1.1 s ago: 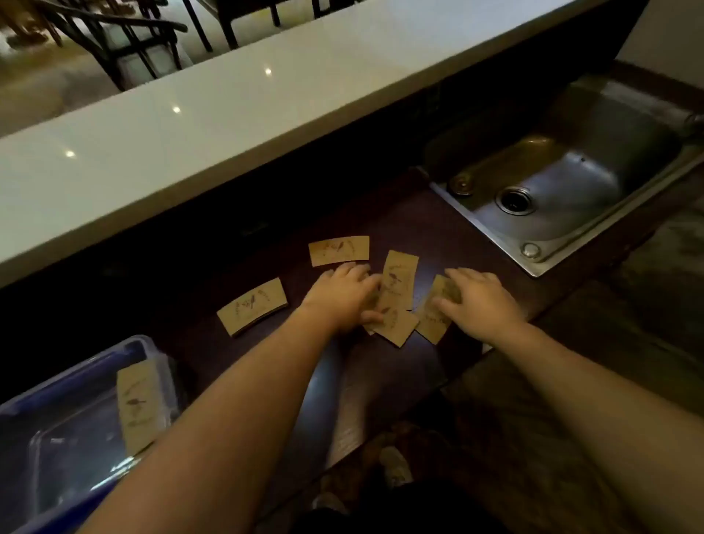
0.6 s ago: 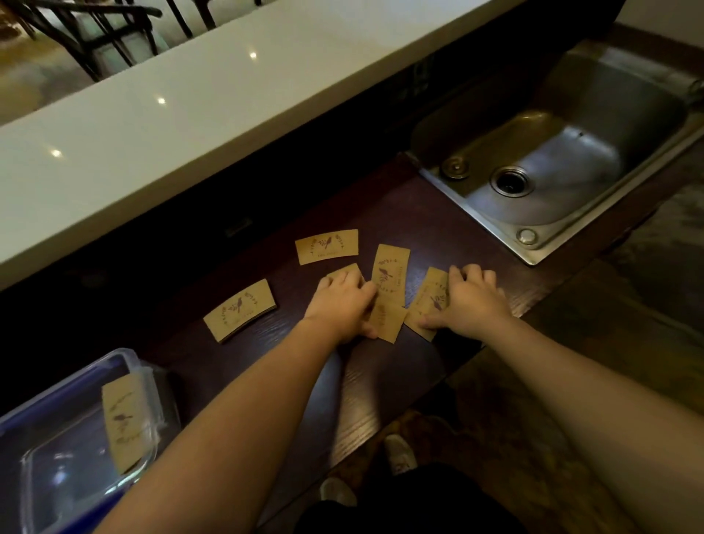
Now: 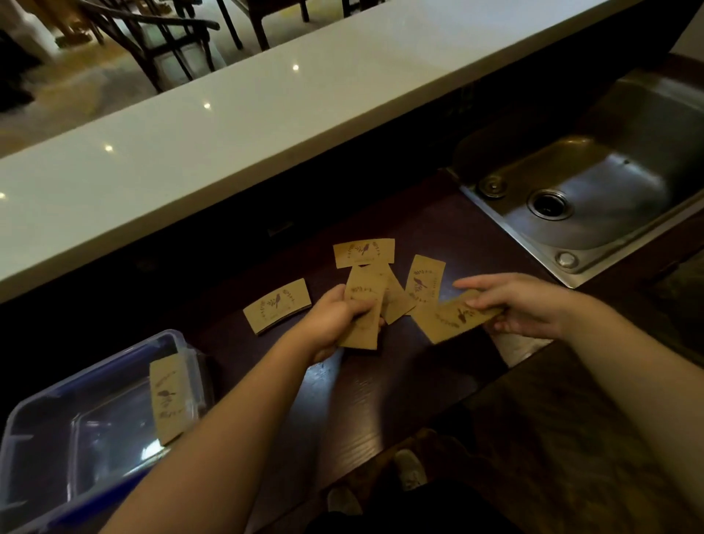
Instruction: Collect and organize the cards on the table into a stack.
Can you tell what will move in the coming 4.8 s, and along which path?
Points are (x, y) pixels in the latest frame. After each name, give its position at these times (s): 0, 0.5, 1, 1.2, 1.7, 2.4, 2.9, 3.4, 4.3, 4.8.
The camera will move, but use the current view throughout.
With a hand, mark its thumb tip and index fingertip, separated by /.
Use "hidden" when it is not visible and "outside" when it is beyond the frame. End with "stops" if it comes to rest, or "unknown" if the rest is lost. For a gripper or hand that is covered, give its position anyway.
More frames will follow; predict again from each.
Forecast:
brown printed card stack: (363, 307) (334, 338) (313, 352) (308, 357) (294, 347) (301, 351) (302, 352) (288, 354) (264, 354) (295, 352)
brown printed card: (454, 316) (352, 317) hidden hidden hidden hidden hidden hidden hidden hidden
brown printed card: (392, 293) (392, 293) (392, 293) (382, 290) (355, 285) hidden hidden hidden hidden hidden
brown printed card: (424, 283) (424, 283) (424, 283) (424, 283) (424, 283) (424, 283) (420, 282) (308, 332) hidden hidden
brown printed card: (364, 252) (364, 252) (364, 252) (364, 252) (364, 252) (364, 252) (364, 252) (364, 252) (350, 252) (327, 322)
left hand: (372, 302)/(370, 294) (333, 306)/(359, 305) (307, 341)/(314, 329) (297, 346)/(309, 333) (285, 339)/(293, 326) (292, 337)/(301, 326) (288, 335)/(296, 324) (270, 317)/(300, 316) (250, 332)/(257, 325) (286, 329)/(300, 324)
right hand: (468, 306)/(455, 288) (360, 329)/(366, 304) (366, 305)/(371, 306) (383, 298)/(410, 288) (364, 290)/(370, 271) (312, 348)/(317, 339) (407, 292)/(441, 287) (315, 329)/(319, 318) (362, 261)/(376, 249) (316, 294)/(304, 274)

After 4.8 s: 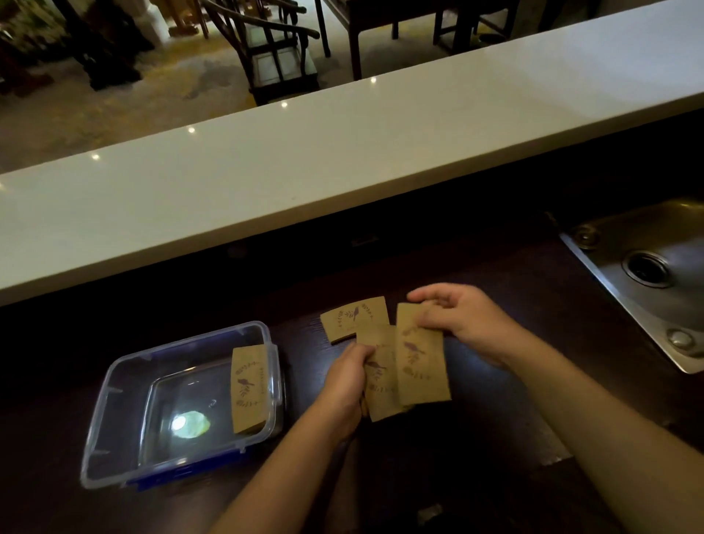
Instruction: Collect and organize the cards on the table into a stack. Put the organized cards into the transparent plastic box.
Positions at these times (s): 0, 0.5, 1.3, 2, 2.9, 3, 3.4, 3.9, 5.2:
brown printed card stack: (381, 373) (383, 382) (364, 315) (364, 319) (359, 349) (361, 350) (360, 342) (282, 355) (217, 399)
left hand: (372, 347)/(385, 345) (381, 354)/(382, 350) (360, 343)/(339, 296) (359, 339)/(343, 307) (353, 369)/(346, 328) (354, 372)/(348, 328) (343, 358)/(345, 324) (276, 362)/(283, 355) (216, 394)/(216, 392)
right hand: (416, 321)/(407, 299) (381, 361)/(376, 335) (366, 310)/(388, 291) (371, 326)/(368, 291) (380, 360)/(378, 316) (382, 360)/(379, 316) (378, 350)/(369, 305) (290, 333)/(292, 282) (268, 377)/(265, 366)

